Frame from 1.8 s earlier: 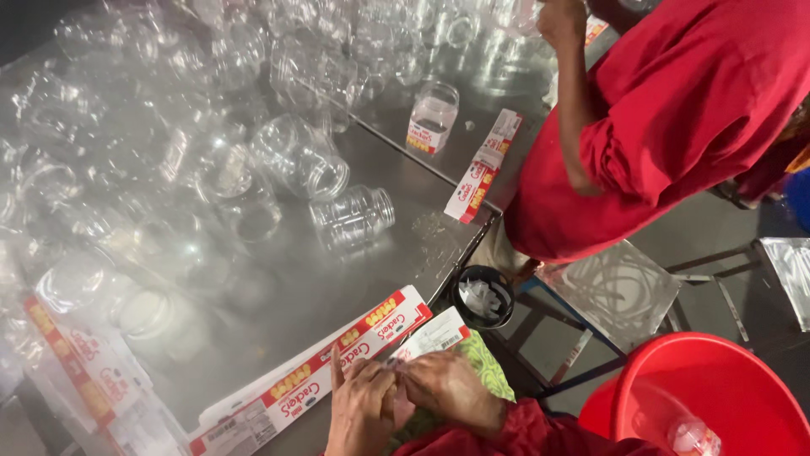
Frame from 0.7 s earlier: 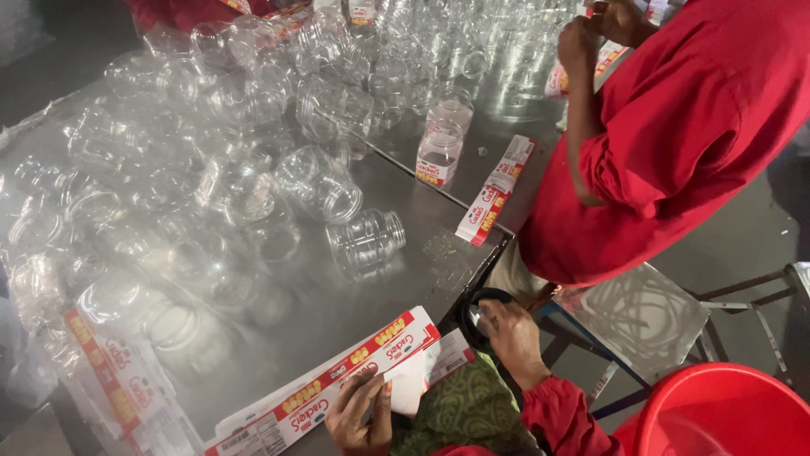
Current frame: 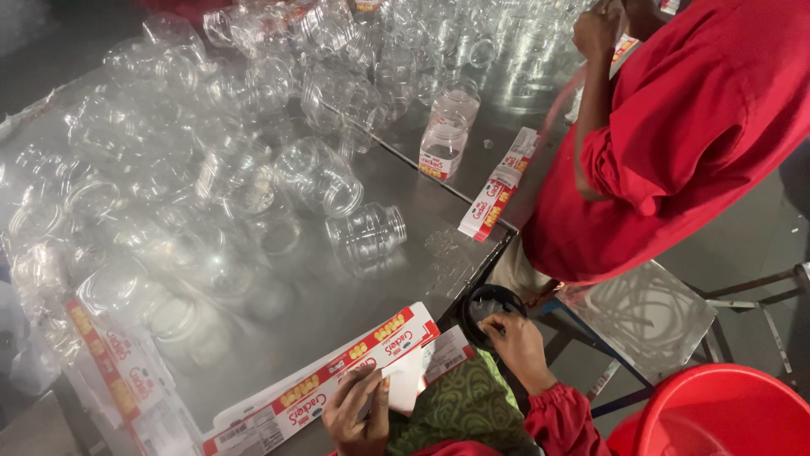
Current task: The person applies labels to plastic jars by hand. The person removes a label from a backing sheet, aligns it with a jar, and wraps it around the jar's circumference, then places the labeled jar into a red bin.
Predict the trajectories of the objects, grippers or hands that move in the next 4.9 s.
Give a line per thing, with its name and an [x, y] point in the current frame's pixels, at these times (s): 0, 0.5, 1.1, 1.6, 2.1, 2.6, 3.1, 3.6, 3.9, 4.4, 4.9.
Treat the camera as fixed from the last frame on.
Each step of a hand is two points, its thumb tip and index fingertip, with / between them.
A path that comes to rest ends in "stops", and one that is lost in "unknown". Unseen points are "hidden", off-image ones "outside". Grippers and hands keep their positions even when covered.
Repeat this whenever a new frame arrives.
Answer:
red and white Crackers label: [415, 374] [418, 374] [435, 366] [409, 347] [407, 400] [391, 375] [406, 344] [455, 337] [483, 334] [505, 326] [416, 428]
clear plastic jar: [366, 234] [366, 234] [366, 234] [366, 234] [366, 234] [366, 234] [366, 234] [353, 232] [334, 274] [372, 362] [397, 402]
left hand: [385, 380]/[378, 373] [391, 378]/[385, 370] [386, 380]/[366, 349] [329, 358]/[324, 358] [409, 388]/[407, 387] [388, 365]/[390, 356] [401, 326]/[400, 317] [372, 246]/[372, 204] [348, 302]/[339, 248] [348, 321]/[333, 324] [396, 421]/[398, 387]
right hand: [483, 326]/[485, 322] [492, 345]/[497, 312] [448, 375]/[451, 377] [483, 328]/[480, 331] [416, 388]/[416, 370] [489, 297]/[484, 317] [421, 380]/[428, 364] [488, 353]/[486, 348] [522, 344]/[518, 336] [531, 320]/[529, 316] [430, 394]/[434, 387]

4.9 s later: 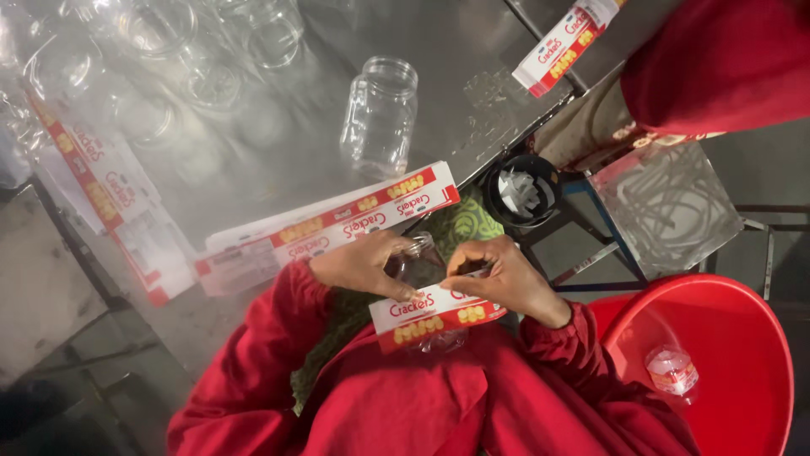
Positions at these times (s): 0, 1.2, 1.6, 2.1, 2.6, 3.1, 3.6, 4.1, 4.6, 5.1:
red and white Crackers label: [433, 315] [475, 230] [469, 234] [708, 444] stops
clear plastic jar: [427, 291] [467, 226] [459, 236] [708, 445] stops
red and white Crackers label: hidden hidden hidden [359, 220] [376, 218] [503, 250] [432, 298] [434, 304] [398, 260] [428, 306]
left hand: [410, 301]/[416, 269] [460, 242]/[450, 205] [484, 274]/[476, 242] [381, 234]/[380, 214] [361, 234]/[362, 223] [419, 275]/[417, 262] [390, 269]/[396, 260] [397, 269]/[403, 258] [366, 250]/[367, 235] [412, 283]/[417, 250]
right hand: [452, 284]/[456, 278] [482, 288]/[483, 278] [508, 237]/[523, 190] [613, 287]/[640, 260] [423, 230]/[425, 224] [445, 278]/[440, 270] [419, 270]/[418, 263] [431, 266]/[428, 259] [465, 258]/[444, 255] [422, 300]/[442, 294]

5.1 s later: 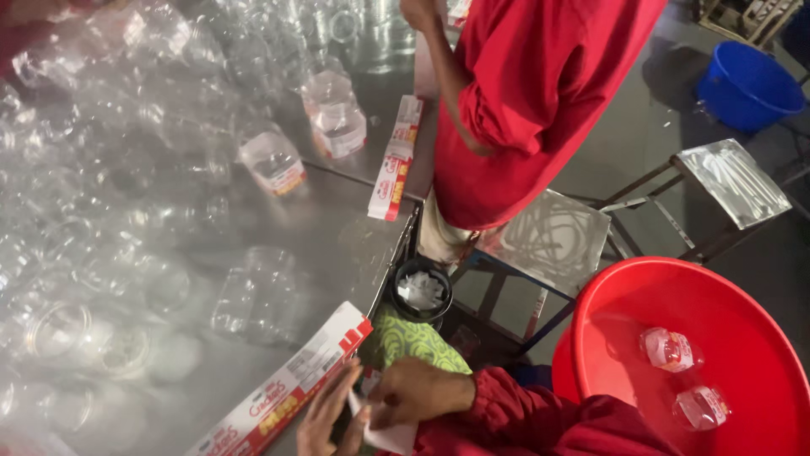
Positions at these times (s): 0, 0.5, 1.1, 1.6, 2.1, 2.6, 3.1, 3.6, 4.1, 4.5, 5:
red and white Crackers label: [383, 424] [348, 354] [363, 390] [363, 393] [357, 376] [324, 393] [341, 350] [414, 347] [447, 329] [418, 406] [384, 386]
clear plastic jar: [253, 294] [253, 294] [253, 294] [253, 294] [253, 294] [253, 294] [253, 294] [249, 304] [316, 388] [364, 411] [367, 378]
left hand: [360, 412]/[350, 379] [314, 397]/[298, 380] [358, 382]/[360, 371] [350, 381]/[351, 378] [353, 377]/[353, 375] [312, 382]/[306, 379] [326, 345]/[328, 343] [277, 314]/[241, 285] [329, 379]/[268, 341] [362, 421]/[362, 393] [344, 402]/[336, 346]
right hand: [374, 422]/[393, 405] [402, 349]/[405, 342] [372, 373]/[365, 356] [373, 365]/[370, 355] [398, 314]/[406, 323] [413, 272]/[409, 273] [388, 394]/[384, 370] [436, 333]/[432, 331] [467, 303]/[462, 300] [414, 369]/[413, 365] [415, 364]/[411, 343]

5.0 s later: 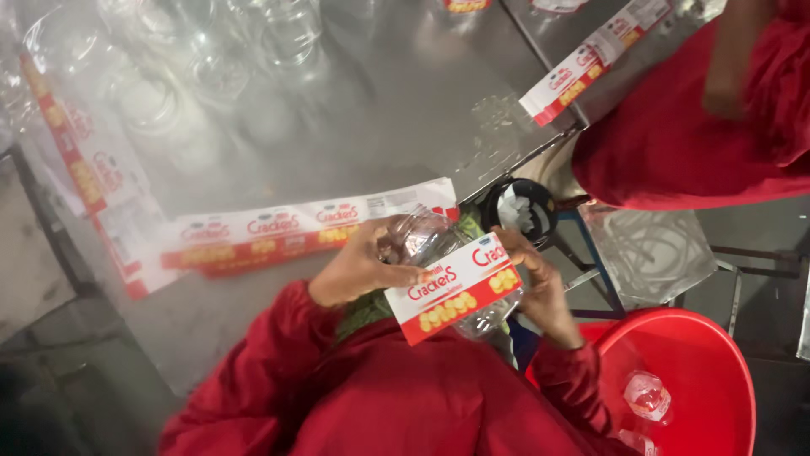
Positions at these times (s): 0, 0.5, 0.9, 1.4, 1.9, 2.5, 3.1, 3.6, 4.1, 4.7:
red and white Crackers label: [456, 289] [472, 249] [468, 245] [493, 259] [553, 310] [626, 373] [626, 373] hidden hidden hidden
clear plastic jar: [453, 272] [473, 242] [459, 236] [464, 259] [538, 311] [623, 372] [623, 372] hidden hidden hidden
stack of Crackers labels: [310, 228] [310, 228] [310, 228] [310, 228] [309, 223] [300, 233] [311, 226] [345, 168] [244, 164] [323, 226]
left hand: [423, 279]/[443, 226] [446, 236]/[441, 204] [445, 246]/[434, 200] [478, 301]/[476, 250] [402, 238]/[406, 218] [407, 225]/[400, 177] [416, 216]/[397, 158] [397, 194]/[324, 89] [193, 143]/[153, 120] [233, 237]/[197, 226]
right hand: [485, 288]/[495, 269] [514, 276]/[498, 265] [464, 298]/[467, 290] [524, 255]/[508, 213] [575, 302]/[589, 272] [464, 273]/[463, 257] [464, 258]/[462, 249] [368, 256]/[380, 201] [389, 204]/[387, 189] [423, 206]/[416, 197]

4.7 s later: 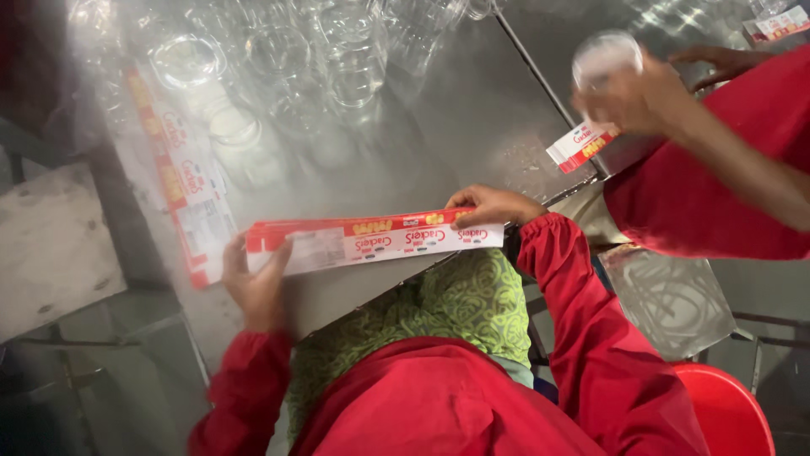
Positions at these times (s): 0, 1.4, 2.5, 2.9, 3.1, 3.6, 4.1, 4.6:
stack of Crackers labels: [370, 238] [418, 221] stops
red and white Crackers label: hidden [402, 226] [557, 185] [483, 311] [477, 296] [485, 283] [474, 283] [471, 341]
left hand: [283, 242]/[252, 229] [320, 219]/[309, 197] [445, 235]/[450, 210] [491, 304]/[492, 292] [474, 299]/[469, 295] [453, 288]/[456, 282] [450, 274]/[450, 268] [484, 304]/[495, 277]
right hand: [457, 231]/[449, 224] [570, 206]/[540, 187] [632, 224]/[643, 220] [485, 301]/[482, 301] [467, 300]/[463, 301] [460, 296]/[460, 285] [505, 283]/[498, 265] [461, 319]/[468, 317]

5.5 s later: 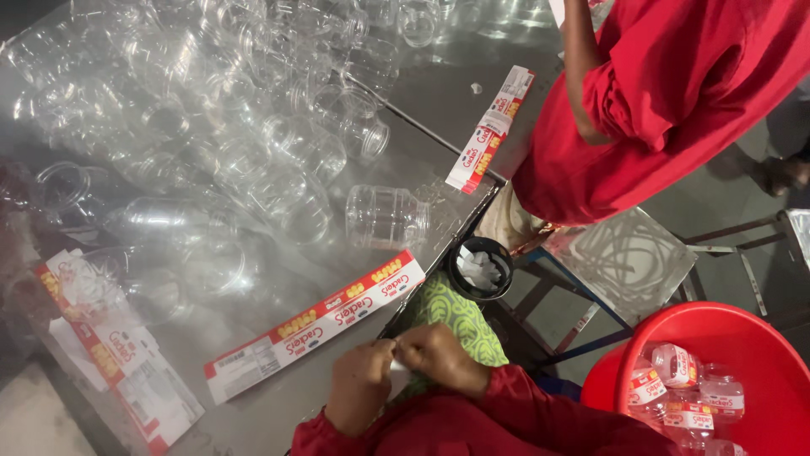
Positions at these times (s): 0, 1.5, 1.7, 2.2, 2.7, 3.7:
red and white Crackers label: [399, 374] [484, 319] [481, 308] [434, 370] [411, 353] [443, 323]
clear plastic jar: [387, 218] [375, 233] [349, 300] [376, 360] [375, 355] [438, 330]
left hand: [387, 358]/[391, 356] [379, 273]/[360, 216] [364, 286]/[333, 245] [394, 353]/[389, 351] [381, 359]/[386, 307] [430, 355]/[408, 296]
right hand: [403, 353]/[413, 356] [486, 298]/[492, 303] [495, 310]/[492, 305] [426, 355]/[432, 345] [473, 338]/[478, 293] [458, 376]/[446, 360]

